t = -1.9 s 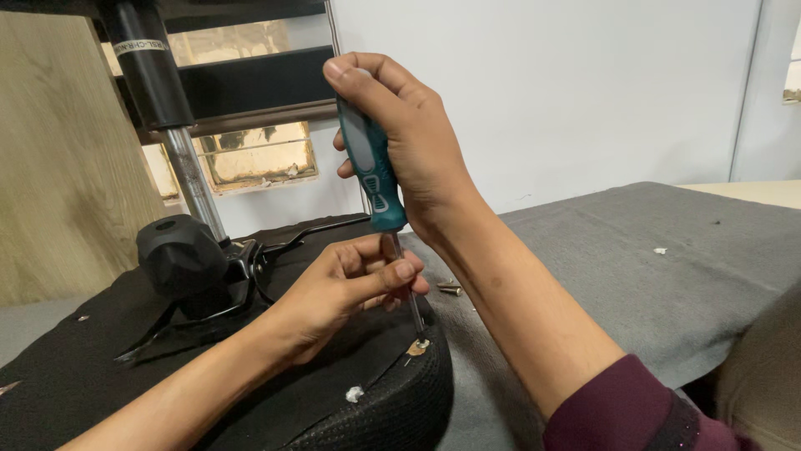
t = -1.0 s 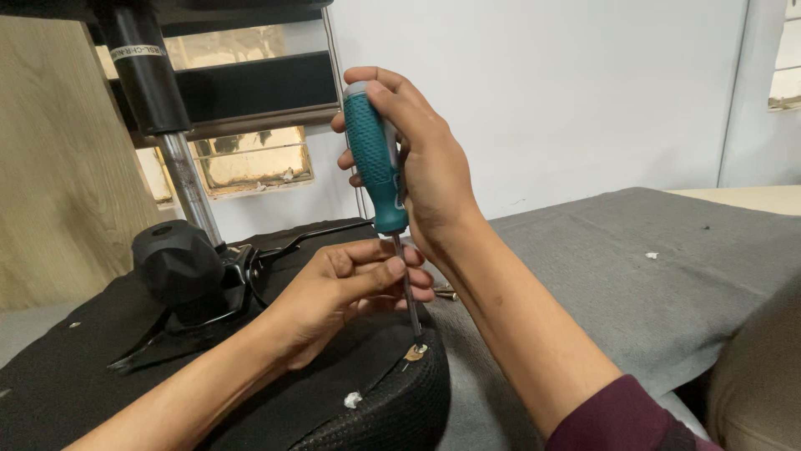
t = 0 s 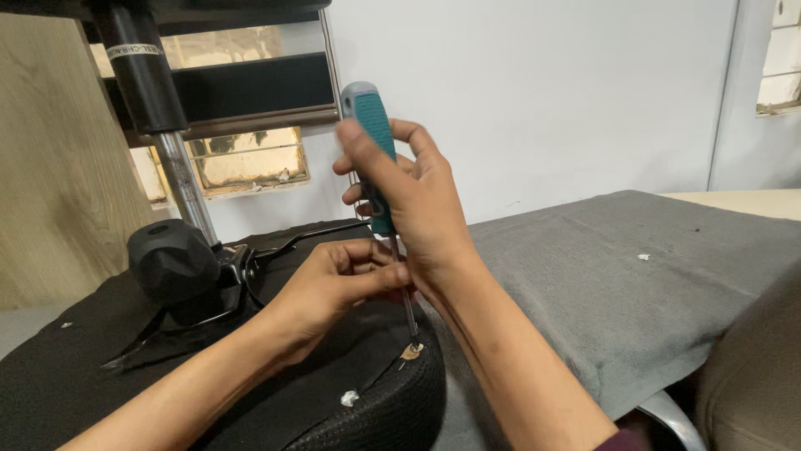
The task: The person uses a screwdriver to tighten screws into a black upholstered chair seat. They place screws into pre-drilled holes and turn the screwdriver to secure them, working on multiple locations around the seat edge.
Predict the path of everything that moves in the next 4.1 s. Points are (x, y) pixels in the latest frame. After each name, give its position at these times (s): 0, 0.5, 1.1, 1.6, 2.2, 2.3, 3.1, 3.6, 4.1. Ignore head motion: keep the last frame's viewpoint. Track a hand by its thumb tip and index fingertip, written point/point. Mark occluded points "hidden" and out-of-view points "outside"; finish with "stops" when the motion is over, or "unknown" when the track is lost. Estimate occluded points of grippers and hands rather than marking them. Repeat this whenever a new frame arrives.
left hand: (404, 267)/(410, 275) (394, 270)/(410, 268) (398, 271)/(418, 265) (396, 270)/(415, 276) (391, 273)/(404, 277) (391, 275)/(403, 272) (408, 337)/(423, 302) (412, 347)/(416, 317) (415, 354)/(417, 332)
right hand: (354, 139)/(362, 140) (414, 123)/(368, 155) (398, 173)/(386, 176) (394, 180)/(372, 183) (375, 194)/(369, 197) (361, 187)/(359, 198) (383, 182)/(368, 167) (388, 184)/(384, 167) (409, 172)/(381, 179)

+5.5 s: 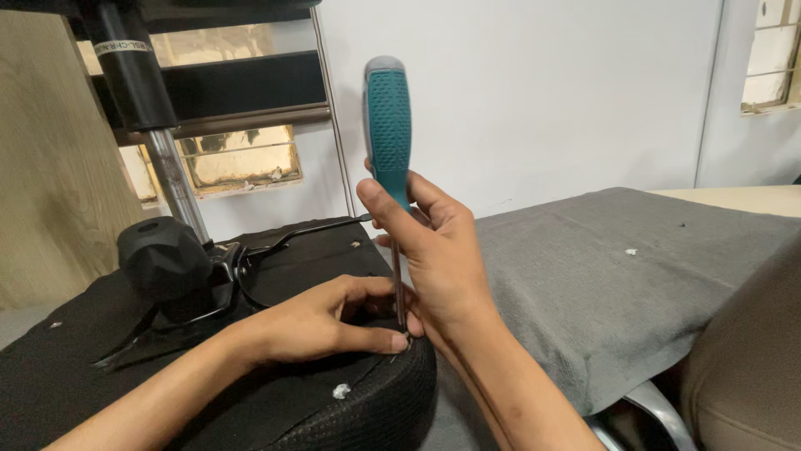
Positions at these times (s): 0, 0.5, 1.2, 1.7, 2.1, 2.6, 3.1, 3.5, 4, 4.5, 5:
teal and grey screwdriver: (394, 194) (398, 195) (368, 199) (369, 197) (380, 189) (394, 191) (382, 193) (369, 197) (372, 191) (377, 192) (382, 193)
left hand: (404, 346)/(419, 326) (405, 342)/(401, 333) (395, 341)/(400, 321) (401, 341)/(414, 323) (407, 348)/(416, 320) (402, 350)/(414, 327) (402, 348)/(412, 323) (400, 346)/(393, 332) (399, 342)/(398, 330) (398, 344)/(399, 334) (405, 338)/(415, 332)
right hand: (363, 190)/(361, 174) (360, 171)/(356, 200) (382, 161)/(363, 148) (380, 170)/(365, 154) (375, 181)/(367, 184) (391, 182)/(391, 174) (357, 181)/(380, 161) (373, 169)/(365, 165) (355, 169)/(360, 158) (362, 175)/(358, 168) (363, 182)/(372, 171)

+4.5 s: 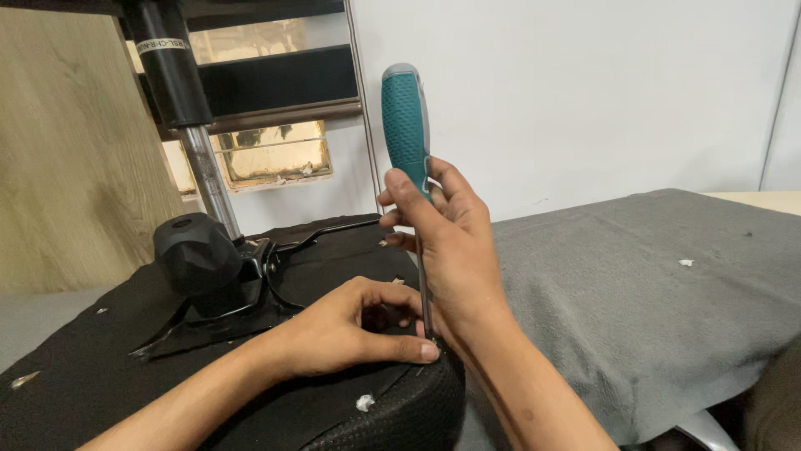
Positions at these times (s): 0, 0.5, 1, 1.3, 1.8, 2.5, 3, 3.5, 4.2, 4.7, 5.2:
teal and grey screwdriver: (413, 195) (419, 196) (416, 196) (422, 198) (420, 195) (380, 201) (400, 199) (425, 192) (403, 197) (388, 203) (412, 194)
left hand: (431, 356)/(431, 344) (438, 350)/(448, 343) (442, 350)/(439, 339) (436, 359)/(455, 342) (433, 354)/(446, 336) (431, 360)/(436, 341) (431, 358)/(448, 348) (440, 354)/(453, 338) (435, 351)/(442, 337) stops
right hand: (399, 178)/(394, 169) (399, 185)/(408, 172) (392, 187)/(401, 173) (445, 171)/(407, 172) (436, 161)/(412, 168) (380, 183)/(381, 175) (409, 177)/(391, 174) (446, 163)/(421, 160) (387, 175)/(379, 183) (376, 168)/(371, 180) (424, 164)/(414, 155)

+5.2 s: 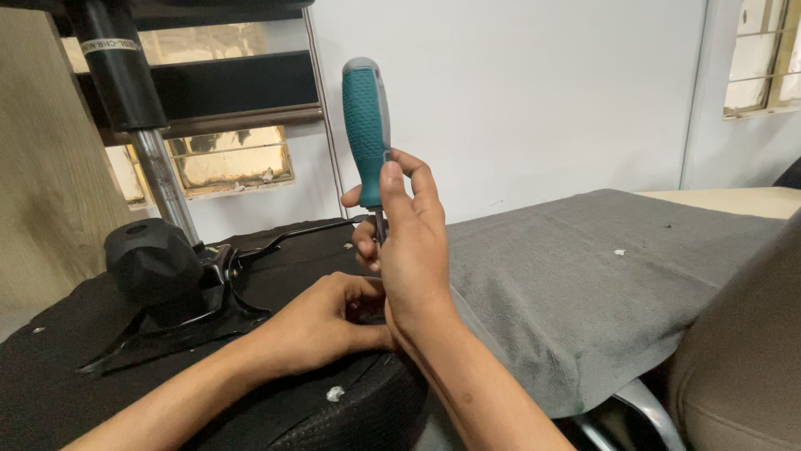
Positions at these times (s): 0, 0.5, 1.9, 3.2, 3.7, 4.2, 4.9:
left hand: (399, 340)/(402, 330) (397, 349)/(398, 332) (393, 343)/(404, 333) (398, 338)/(405, 334) (400, 345)/(419, 340) (388, 334)/(407, 334) (403, 342)/(409, 332)
right hand: (383, 162)/(374, 155) (393, 157)/(364, 146) (371, 168)/(351, 183) (396, 162)/(365, 152) (394, 153)/(371, 155) (388, 151)/(364, 165) (359, 175)/(356, 165)

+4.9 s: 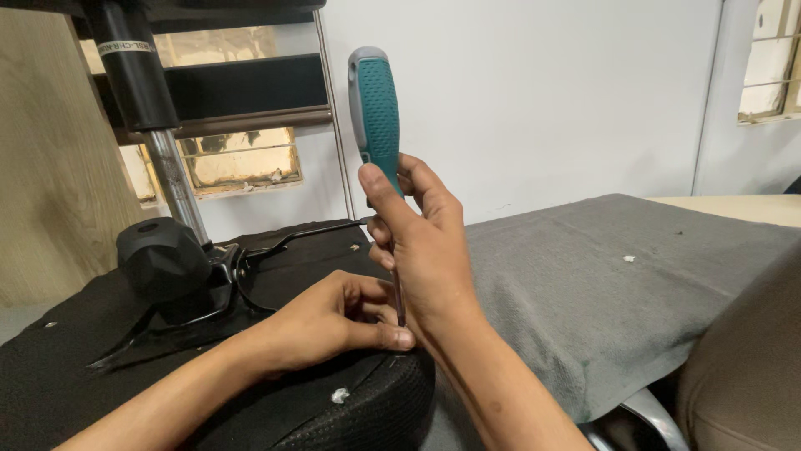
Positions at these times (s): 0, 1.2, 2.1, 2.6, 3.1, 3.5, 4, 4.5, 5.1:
teal and grey screwdriver: (386, 187) (376, 188) (358, 192) (375, 193) (390, 185) (396, 186) (401, 191) (376, 187) (368, 192)
left hand: (409, 341)/(416, 332) (408, 342)/(407, 331) (395, 337)/(410, 333) (404, 355)/(411, 345) (404, 348)/(404, 336) (400, 343)/(415, 336) (400, 354)/(415, 347) (397, 345)/(401, 336) (396, 348)/(398, 339)
right hand: (367, 172)/(364, 163) (384, 160)/(370, 144) (370, 156)/(346, 161) (366, 165)/(373, 154) (363, 165)/(364, 160) (394, 158)/(372, 171) (393, 159)/(380, 173) (363, 169)/(356, 157) (384, 165)/(365, 149)

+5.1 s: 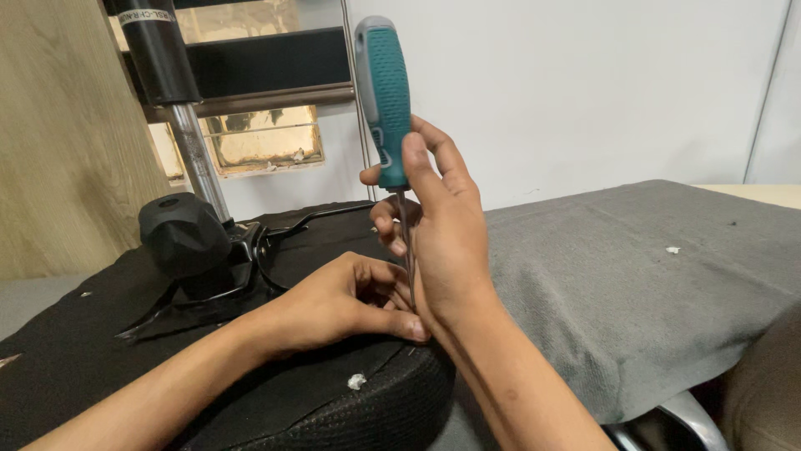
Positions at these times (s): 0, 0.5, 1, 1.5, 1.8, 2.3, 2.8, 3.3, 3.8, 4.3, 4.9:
teal and grey screwdriver: (393, 168) (401, 169) (405, 168) (426, 168) (419, 164) (403, 167) (392, 165) (406, 169) (417, 168) (388, 180) (394, 171)
left hand: (416, 333)/(419, 324) (418, 339)/(425, 325) (421, 332)/(429, 324) (426, 348)/(430, 332) (419, 330)/(433, 329) (416, 337)/(433, 329) (416, 326)/(426, 324) (420, 338)/(441, 324) (426, 342)/(442, 327) (417, 339)/(440, 327) (419, 329)/(423, 323)
right hand: (411, 137)/(391, 122) (420, 138)/(391, 127) (417, 140)/(393, 143) (417, 142)/(397, 136) (446, 140)/(412, 134) (414, 132)/(391, 140) (414, 123)/(384, 146) (383, 136)/(387, 130) (381, 133)/(378, 136) (405, 136)/(373, 152) (384, 158)/(378, 145)

